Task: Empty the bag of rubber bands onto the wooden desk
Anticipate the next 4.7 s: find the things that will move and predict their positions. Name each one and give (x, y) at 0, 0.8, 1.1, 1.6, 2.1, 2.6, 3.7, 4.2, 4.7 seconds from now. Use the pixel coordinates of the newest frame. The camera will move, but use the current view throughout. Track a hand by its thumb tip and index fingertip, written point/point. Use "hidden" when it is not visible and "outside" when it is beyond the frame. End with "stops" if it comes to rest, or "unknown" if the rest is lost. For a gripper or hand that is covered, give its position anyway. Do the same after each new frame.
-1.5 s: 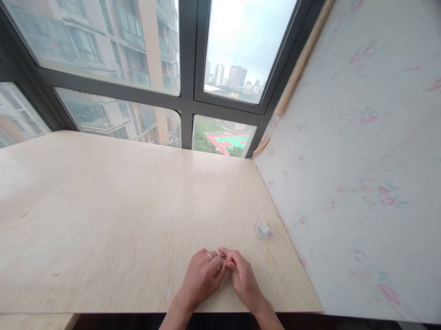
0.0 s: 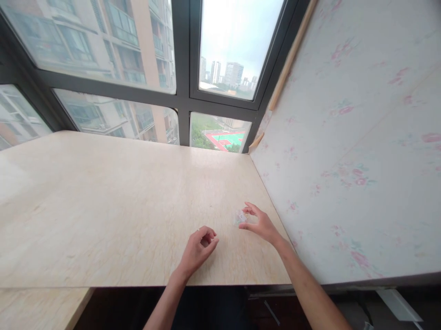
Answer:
clear plastic box base: (240, 219) (210, 230) (212, 232) (214, 233) (215, 234) (213, 235) (216, 234) (220, 233) (220, 233)
clear plastic box lid: (240, 216) (211, 226) (214, 228) (216, 229) (215, 228) (214, 229) (238, 220) stops
bunch of colored rubber bands: (240, 221) (211, 231) (212, 232) (214, 234) (215, 235) (214, 236) (216, 235) (220, 234) (220, 234)
left hand: (215, 239)/(213, 240) (215, 237)/(206, 219) (214, 239)/(208, 220) (214, 241)/(209, 221) stops
right hand: (239, 225)/(244, 202) (215, 239)/(214, 211) (217, 241)/(213, 216) (218, 241)/(214, 220) (218, 244)/(212, 216) (217, 245)/(211, 219) (239, 229)/(240, 207) (246, 230)/(248, 212) (242, 231)/(245, 212)

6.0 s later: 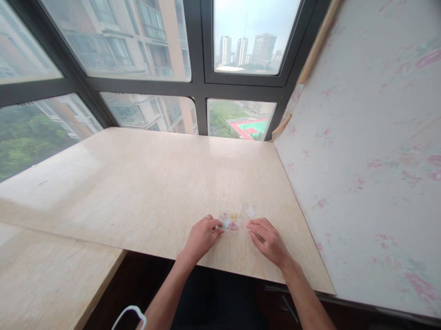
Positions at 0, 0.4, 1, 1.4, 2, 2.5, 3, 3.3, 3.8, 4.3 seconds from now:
clear plastic box base: (229, 222) (229, 222) (165, 219) (167, 217) (90, 200) (115, 186) (99, 189) (150, 195) (205, 212) (227, 223)
bunch of colored rubber bands: (229, 223) (229, 223) (166, 220) (169, 218) (100, 201) (148, 193) stops
left hand: (220, 230)/(222, 229) (187, 224)/(193, 225) (162, 228)/(158, 210) (170, 226)/(164, 200) (86, 192)/(93, 190) (136, 190)/(127, 177) (113, 187)/(102, 178) (158, 197)/(147, 183) (207, 220)/(199, 201) (223, 231)/(220, 210)

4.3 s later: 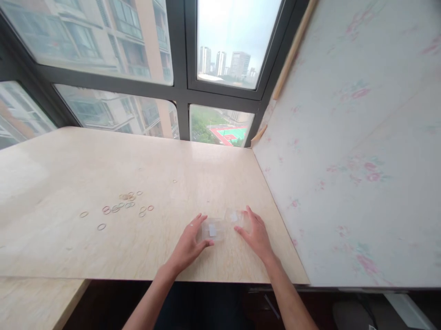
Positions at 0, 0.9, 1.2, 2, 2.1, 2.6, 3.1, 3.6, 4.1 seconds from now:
clear plastic box base: (213, 230) (235, 222) (236, 221) (238, 225) stops
clear plastic box lid: (236, 217) (264, 215) stops
left hand: (210, 240)/(206, 217) (234, 232)/(235, 213) (230, 233)/(228, 211) (144, 236)/(146, 238) (135, 234)/(136, 236) (100, 234)/(97, 227) (107, 231)/(100, 223) (124, 200)/(133, 195) (95, 199)/(97, 193)
right hand: (237, 226)/(246, 205) (264, 218)/(276, 210) (264, 219)/(268, 210) (229, 243)/(226, 240) (209, 252)/(204, 250) (176, 198)/(173, 190) (146, 204)/(137, 197) (158, 210)/(149, 210) (160, 211)/(150, 214)

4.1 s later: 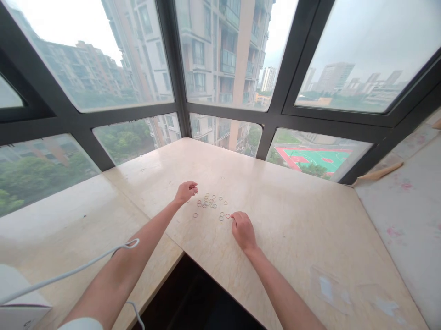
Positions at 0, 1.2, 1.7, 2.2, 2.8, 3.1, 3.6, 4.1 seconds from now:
left hand: (197, 190)/(198, 186) (222, 213)/(226, 208) (212, 207)/(215, 207) (211, 203)/(214, 206) (212, 205)/(216, 207) (214, 204)/(217, 205) (214, 205)/(216, 208) (242, 207)/(237, 210)
right hand: (237, 220)/(229, 219) (233, 224)/(226, 225) (238, 260)/(229, 266) (238, 257)/(230, 262) stops

